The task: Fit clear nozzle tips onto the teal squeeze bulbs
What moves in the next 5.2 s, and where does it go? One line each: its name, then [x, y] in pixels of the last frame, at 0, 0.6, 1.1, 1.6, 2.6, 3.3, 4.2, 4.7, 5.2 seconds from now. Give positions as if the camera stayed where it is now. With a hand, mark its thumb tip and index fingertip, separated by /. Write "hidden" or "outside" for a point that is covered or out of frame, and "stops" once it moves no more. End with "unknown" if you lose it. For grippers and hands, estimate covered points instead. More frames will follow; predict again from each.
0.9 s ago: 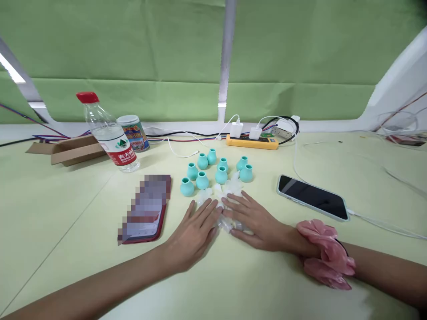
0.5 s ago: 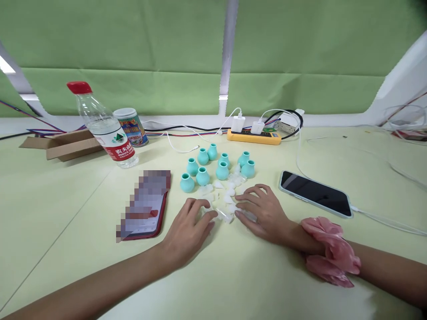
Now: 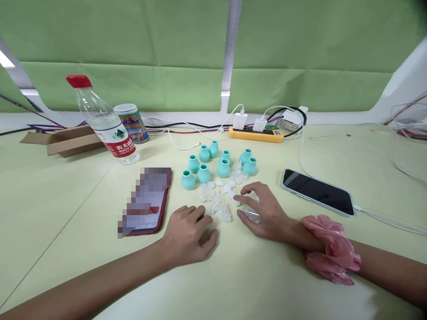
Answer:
clear plastic nozzle: [251, 214] [251, 214] [232, 240] [225, 237] [225, 221] [226, 219] [219, 224] [218, 225] [214, 218]
left hand: [214, 228]/[210, 228] [212, 221]/[208, 222] [211, 221]/[213, 222] [211, 220]/[212, 220] [220, 222]/[223, 217] [221, 221]/[229, 217] [226, 234]/[230, 224] [227, 237]/[229, 230] [221, 229]/[223, 212]
right hand: [241, 211]/[236, 202] [256, 217]/[252, 214] [232, 250]/[221, 237] [230, 243]/[226, 247] [228, 226]/[225, 220] [228, 228]/[227, 219] [229, 231]/[223, 223] [231, 233]/[222, 227] [224, 172]/[231, 163]

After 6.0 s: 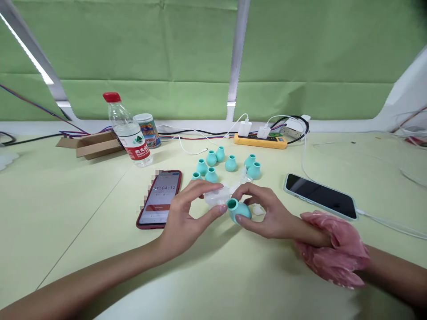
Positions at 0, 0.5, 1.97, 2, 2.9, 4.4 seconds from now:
teal squeeze bulb: [240, 211] [246, 211] [249, 224] [249, 224] [252, 205] [252, 210]
clear plastic nozzle: [217, 197] [219, 206] [234, 223] [234, 223] [228, 203] [231, 207]
left hand: [223, 209]/[224, 190] [220, 215]/[219, 200] [219, 230]/[231, 226] [219, 230]/[230, 228] [209, 208]/[209, 210] [219, 210]/[217, 203]
right hand: [239, 218]/[237, 206] [240, 217]/[233, 206] [239, 233]/[242, 236] [239, 235]/[242, 236] [231, 214]/[230, 209] [237, 216]/[238, 219]

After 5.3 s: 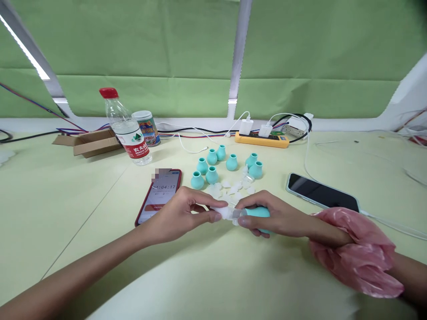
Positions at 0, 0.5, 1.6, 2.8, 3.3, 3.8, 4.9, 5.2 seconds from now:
teal squeeze bulb: [258, 215] [262, 224] [275, 181] [268, 180] stops
clear plastic nozzle: [237, 214] [237, 217] [277, 169] [273, 170] stops
white soft nozzle tip: [225, 212] [226, 214] [277, 162] stops
left hand: [222, 216]/[230, 207] [224, 218]/[235, 212] [224, 219]/[226, 220] [222, 217]/[226, 213] [221, 215]/[224, 215] [224, 215]/[227, 211] [225, 217]/[230, 211] [227, 224]/[231, 212]
right hand: [237, 225]/[242, 231] [236, 222]/[243, 232] [274, 175]/[278, 175] [234, 215]/[233, 210] [235, 214]/[233, 209] [232, 218]/[227, 210] [232, 220]/[233, 216] [231, 221]/[229, 214]

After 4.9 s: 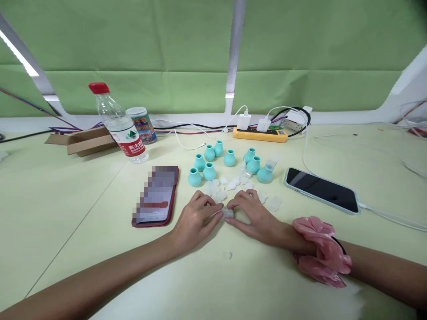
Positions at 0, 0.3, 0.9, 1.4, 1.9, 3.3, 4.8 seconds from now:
teal squeeze bulb: [209, 172] [209, 172] [209, 172] [209, 172] [209, 172] [222, 165] [241, 210]
clear plastic nozzle: [228, 213] [226, 213] [226, 216] [225, 216] [223, 218] [210, 203] [218, 211]
left hand: [221, 214]/[226, 208] [223, 221]/[227, 208] [228, 221]/[227, 214] [224, 221]/[226, 212] [226, 220]/[227, 225] [209, 211]/[214, 199] [221, 222]/[227, 208]
right hand: [229, 217]/[229, 212] [227, 217]/[225, 211] [228, 219]/[226, 215] [229, 222]/[229, 217] [235, 225]/[229, 224] [223, 170]/[230, 163] [225, 221]/[223, 218]

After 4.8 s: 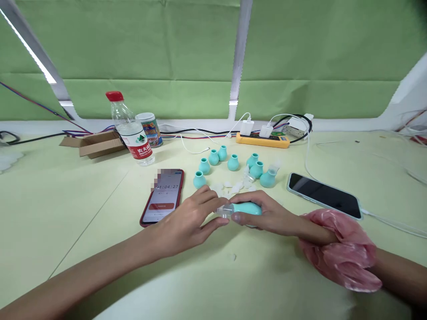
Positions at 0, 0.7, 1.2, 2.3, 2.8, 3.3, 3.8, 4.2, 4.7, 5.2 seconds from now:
teal squeeze bulb: [248, 211] [254, 192] [262, 189] [282, 226] [283, 225] [282, 226] [283, 230] [287, 234] [232, 166] [225, 168]
clear plastic nozzle: [225, 211] [239, 176] [246, 172] [261, 219] [263, 216] [263, 218] [264, 220] [270, 220] [232, 155] [224, 158]
white soft nozzle tip: hidden hidden hidden [247, 199] [257, 209] [256, 213] [254, 213] [258, 211] [230, 149] [223, 152]
left hand: [228, 221]/[234, 209] [222, 218]/[232, 203] [231, 244]/[226, 251] [250, 200]/[250, 198] [259, 209]/[259, 205] [259, 217]/[265, 218] [262, 220]/[269, 215] [276, 227]/[276, 223] [240, 151]/[230, 157] [230, 151]/[224, 157]
right hand: [233, 220]/[230, 218] [244, 180]/[243, 187] [251, 178]/[250, 186] [269, 229]/[266, 220] [268, 224]/[265, 220] [270, 228]/[265, 224] [272, 228]/[268, 232] [279, 225]/[271, 232] [278, 232]/[263, 233] [276, 233]/[272, 241]

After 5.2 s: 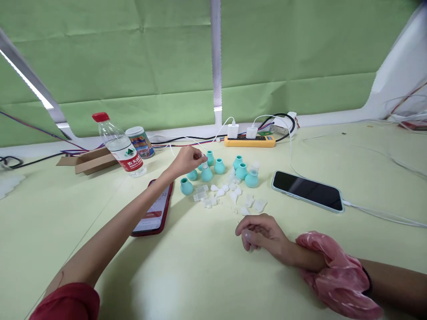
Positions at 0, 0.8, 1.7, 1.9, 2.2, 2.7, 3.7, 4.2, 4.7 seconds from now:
clear plastic nozzle: hidden hidden hidden hidden hidden [209, 202] [212, 213] stops
left hand: [207, 159]/[204, 165] [205, 161]/[200, 168] [223, 215]/[225, 207] [219, 210]/[224, 209] [220, 216]/[226, 216] [204, 214]/[211, 211] [207, 215]/[210, 207] [202, 212]/[207, 205] [201, 215]/[209, 209]
right hand: [242, 233]/[241, 241] [251, 166]/[249, 172] [235, 219]/[231, 217] [235, 215]/[229, 208] [232, 208]/[224, 195] [214, 204]/[207, 200] [212, 218]/[209, 210] [212, 213]/[210, 206] [213, 211]/[212, 208]

